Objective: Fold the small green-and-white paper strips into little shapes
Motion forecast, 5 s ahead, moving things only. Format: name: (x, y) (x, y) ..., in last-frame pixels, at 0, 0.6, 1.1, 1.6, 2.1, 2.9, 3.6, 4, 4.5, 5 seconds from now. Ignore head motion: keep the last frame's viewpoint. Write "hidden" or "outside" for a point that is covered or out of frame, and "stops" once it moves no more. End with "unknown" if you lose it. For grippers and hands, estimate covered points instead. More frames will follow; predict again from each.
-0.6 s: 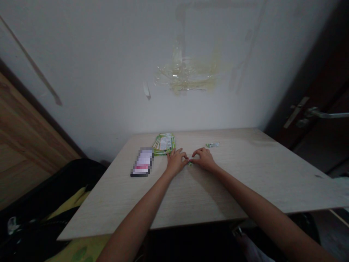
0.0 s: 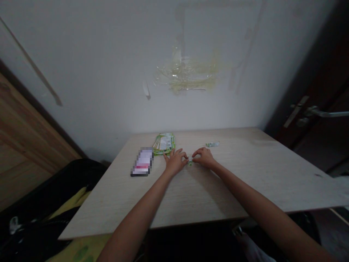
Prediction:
small green-and-white folded paper: (190, 162) (189, 161) (190, 162) (191, 162) (191, 163) (191, 162) (190, 158) stops

